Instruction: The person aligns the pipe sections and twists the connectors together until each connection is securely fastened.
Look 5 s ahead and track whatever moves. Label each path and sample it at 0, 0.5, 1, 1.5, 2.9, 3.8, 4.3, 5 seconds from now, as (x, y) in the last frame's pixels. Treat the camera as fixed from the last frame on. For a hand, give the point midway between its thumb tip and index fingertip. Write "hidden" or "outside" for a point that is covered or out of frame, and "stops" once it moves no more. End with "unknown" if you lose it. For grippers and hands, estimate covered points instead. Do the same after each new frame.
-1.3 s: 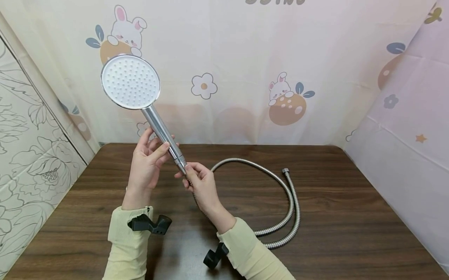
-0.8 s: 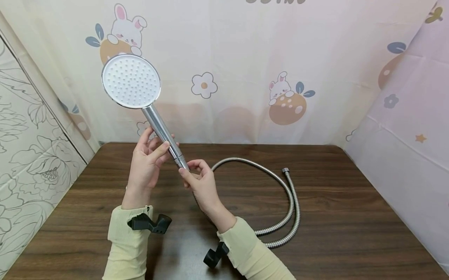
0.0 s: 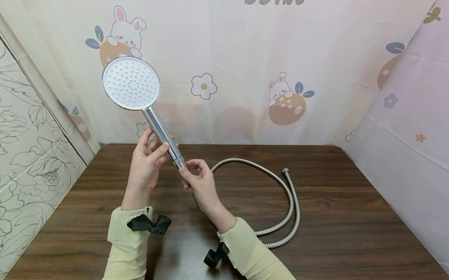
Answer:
chrome handheld shower head: (145, 107) (146, 108) (148, 108) (151, 109) (152, 131) (159, 148) (158, 155) (160, 161)
left hand: (169, 133) (169, 133) (169, 133) (170, 133) (171, 148) (174, 160) (173, 166) (175, 173)
right hand: (189, 166) (189, 167) (189, 167) (188, 168) (187, 180) (189, 188) (188, 191) (188, 194)

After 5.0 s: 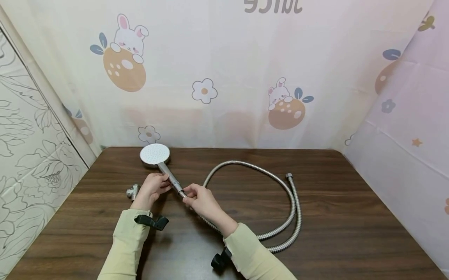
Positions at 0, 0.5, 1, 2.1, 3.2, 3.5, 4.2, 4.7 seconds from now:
left hand: (176, 176) (176, 177) (175, 179) (167, 175) (149, 169) (145, 172) (145, 181) (143, 183)
right hand: (188, 197) (187, 197) (188, 201) (186, 202) (208, 190) (223, 183) (255, 176) (276, 171)

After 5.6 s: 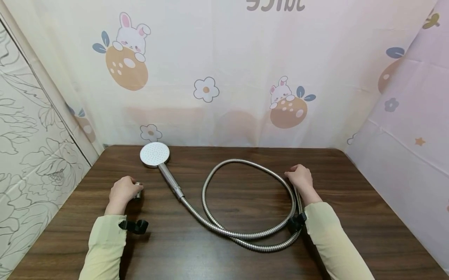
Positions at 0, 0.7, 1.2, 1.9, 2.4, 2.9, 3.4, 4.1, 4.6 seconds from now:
flexible metal shower hose: (236, 160) (237, 160) (236, 160) (236, 160) (236, 160) (234, 161) (232, 163) (227, 165) (225, 165)
small chrome valve fitting: (138, 192) (138, 189) (137, 189) (139, 185) (143, 177) (150, 172) (162, 165) (177, 161) (187, 159)
left hand: (143, 186) (144, 192) (142, 193) (144, 186) (149, 175) (156, 169) (167, 162) (185, 158) (196, 155)
right hand: (297, 172) (299, 179) (301, 173) (299, 164) (290, 161) (277, 160) (265, 157) (252, 158) (249, 157)

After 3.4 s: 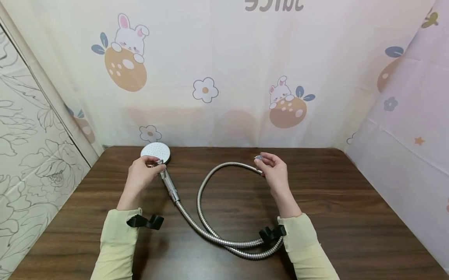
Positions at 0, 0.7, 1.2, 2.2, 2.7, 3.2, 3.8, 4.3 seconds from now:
flexible metal shower hose: (231, 163) (227, 165) (224, 166) (220, 167) (218, 167) stops
small chrome valve fitting: (161, 166) (176, 162) (186, 160) (198, 153) (206, 153) stops
left hand: (167, 163) (184, 158) (195, 156) (206, 150) (213, 150) stops
right hand: (265, 157) (252, 158) (248, 158) (233, 160) (229, 162) (224, 164) stops

